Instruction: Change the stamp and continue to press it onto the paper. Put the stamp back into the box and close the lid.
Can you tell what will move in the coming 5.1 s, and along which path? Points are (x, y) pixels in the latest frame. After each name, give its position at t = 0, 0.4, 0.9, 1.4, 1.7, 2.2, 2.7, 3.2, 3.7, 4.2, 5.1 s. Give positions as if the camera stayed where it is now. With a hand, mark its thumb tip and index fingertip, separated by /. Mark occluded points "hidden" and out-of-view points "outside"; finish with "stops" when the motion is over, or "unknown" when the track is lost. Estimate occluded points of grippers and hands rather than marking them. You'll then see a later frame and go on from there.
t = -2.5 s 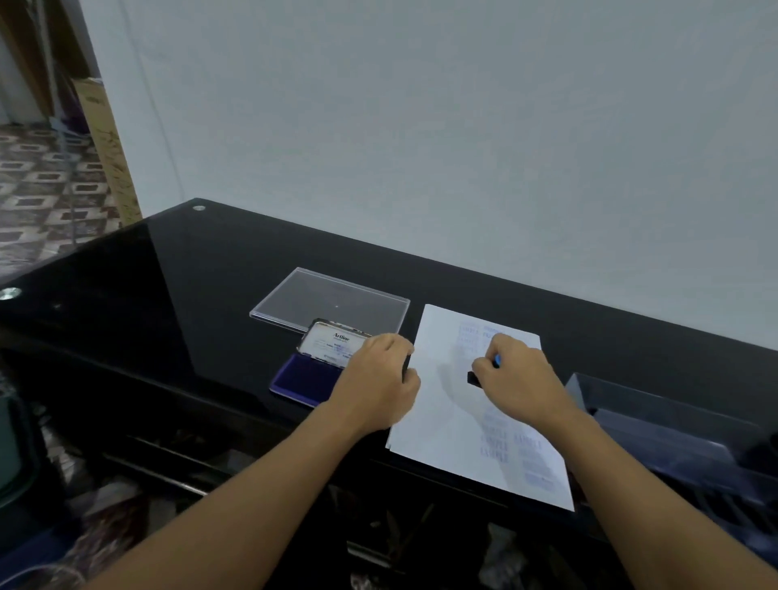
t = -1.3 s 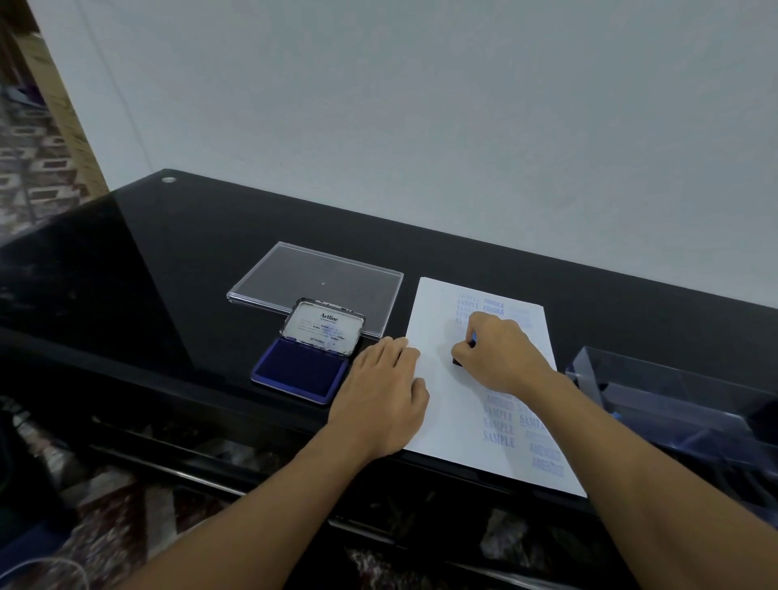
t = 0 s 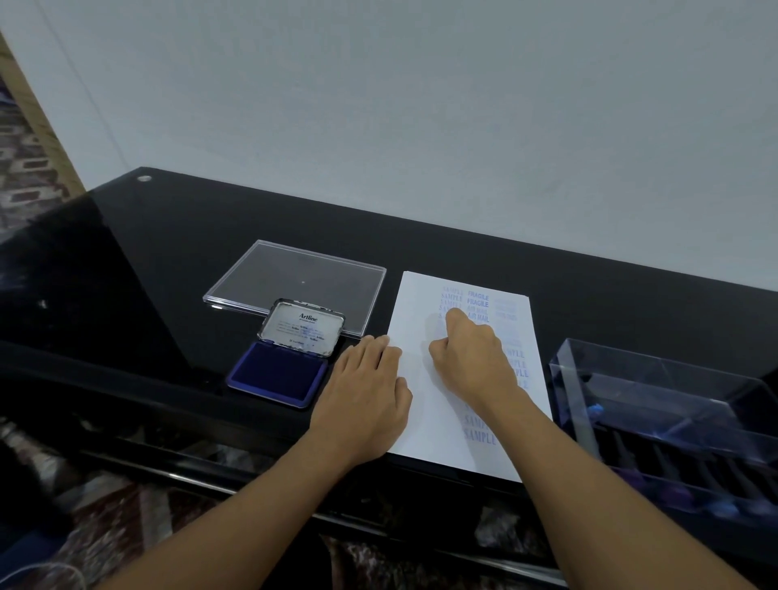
blue-handled rubber stamp: hidden hidden hidden (473, 311) (491, 316) (499, 332) (543, 360) (585, 387) (627, 414) (628, 412) (630, 408)
left hand: (399, 377)/(396, 348) (400, 376)/(397, 346) (400, 376)/(400, 348) (399, 375)/(398, 353) (398, 376)/(398, 351) (398, 376)/(399, 350) (420, 370)/(412, 345) (572, 390)/(573, 363) (574, 396)/(578, 364) (472, 361)/(470, 324) (253, 318)/(259, 322)
right hand: (440, 333)/(446, 333) (440, 330)/(444, 331) (442, 330)/(447, 330) (477, 300)/(485, 308) (493, 297)/(504, 307) (500, 315)/(513, 322) (606, 349)/(622, 355) (631, 368)/(646, 372) (632, 371)/(643, 379) (597, 354)/(593, 362) (334, 344)/(325, 342)

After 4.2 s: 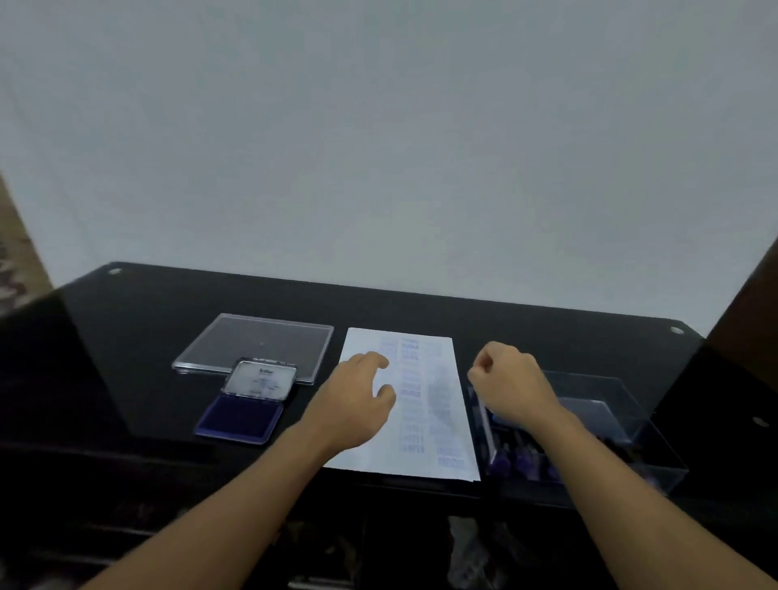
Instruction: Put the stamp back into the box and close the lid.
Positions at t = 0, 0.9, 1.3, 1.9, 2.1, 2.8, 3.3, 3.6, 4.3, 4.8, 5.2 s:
Artline ink pad: (248, 401) (247, 403) (240, 399) (237, 416) (237, 417) (393, 379) (590, 384) (601, 389) (586, 411) stops
left hand: (388, 381)/(387, 355) (214, 373)/(220, 376) (180, 362)/(206, 362) (188, 387)/(199, 394) (203, 393)/(210, 402) (359, 363)/(367, 373) (566, 373)/(565, 384) (583, 378)/(580, 382) (582, 378)/(578, 387) (471, 358)/(472, 363) (293, 343)/(299, 349)
right hand: (479, 366)/(477, 372) (283, 386)/(276, 386) (286, 376)/(276, 373) (287, 396)/(278, 406) (269, 405)/(263, 414) (431, 375)/(424, 387) (637, 377)/(653, 397) (646, 385)/(667, 403) (635, 387)/(647, 405) (563, 375)/(552, 382) (402, 365)/(402, 379)

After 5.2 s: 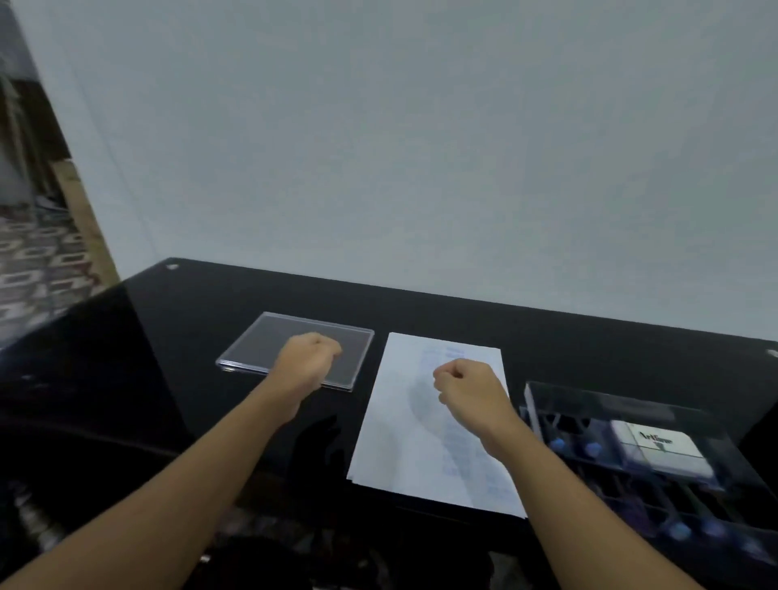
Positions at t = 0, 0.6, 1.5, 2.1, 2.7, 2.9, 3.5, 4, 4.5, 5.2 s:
clear plastic lid: (298, 347) (298, 350) (413, 346) (635, 371) (644, 436) (641, 440) (641, 445) (639, 446) (643, 443) (615, 387)
clear plastic stamp box: (644, 470) (644, 470) (644, 470) (644, 470) (644, 470) (644, 470) (644, 470) (644, 470) (617, 468) (600, 415)
left hand: (333, 349)/(339, 355) (245, 327)/(247, 340) (327, 325)/(332, 334) (515, 329)/(517, 350) (557, 438)/(559, 426) (554, 445)/(556, 431) (549, 454)/(547, 430) (555, 456)/(547, 421) (637, 452)/(619, 422) (602, 398)/(590, 374)
right hand: (447, 380)/(447, 396) (351, 345)/(357, 346) (503, 349)/(499, 346) outside/(755, 371) outside/(768, 500) (766, 488)/(752, 493) outside/(762, 495) (777, 502)/(751, 484) (673, 462)/(661, 443) (640, 406)/(629, 402)

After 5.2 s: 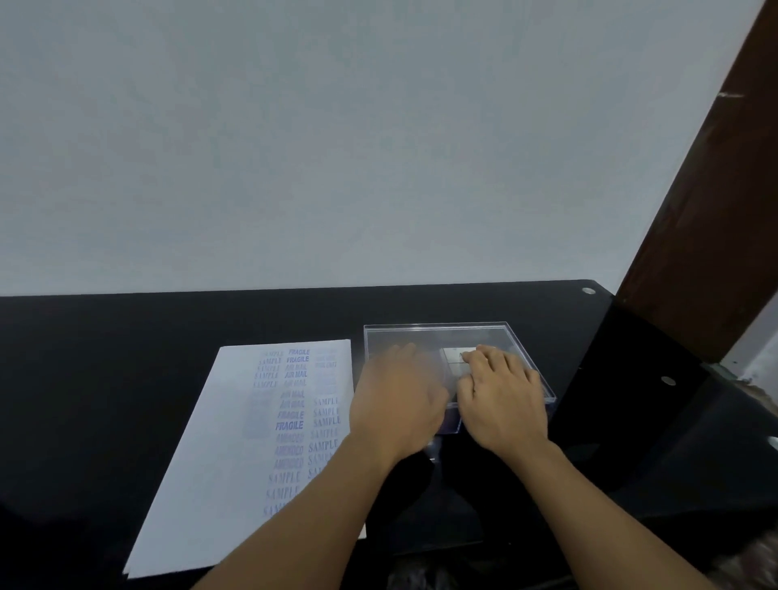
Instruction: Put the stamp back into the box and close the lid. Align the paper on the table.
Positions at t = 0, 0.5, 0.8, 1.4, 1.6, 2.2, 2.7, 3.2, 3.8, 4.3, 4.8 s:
clear plastic lid: (450, 361) (429, 306) (422, 293) stops
clear plastic stamp box: (450, 387) (431, 327) (424, 314) stops
stamped white paper: (267, 438) (267, 438) (267, 438) (267, 438) (267, 438) (267, 438) (278, 425) (283, 420) (298, 366) (301, 341) (301, 342)
left hand: (436, 377)/(428, 352) (413, 316)/(406, 313) (409, 303)/(401, 299) (408, 301)/(398, 307) (377, 303)/(369, 298) (213, 408)/(214, 368) (130, 584)/(144, 511) (149, 547)/(154, 486) (200, 443)/(200, 412) (214, 402)/(211, 379) (211, 406)/(219, 387)
right hand: (469, 377)/(467, 371) (442, 313)/(442, 306) (436, 299)/(437, 295) (436, 300)/(439, 302) (434, 300)/(436, 308) (341, 399)/(346, 371) (323, 540)/(337, 481) (329, 517)/(338, 475) (343, 427)/(353, 409) (349, 393)/(355, 378) (350, 392)/(355, 376)

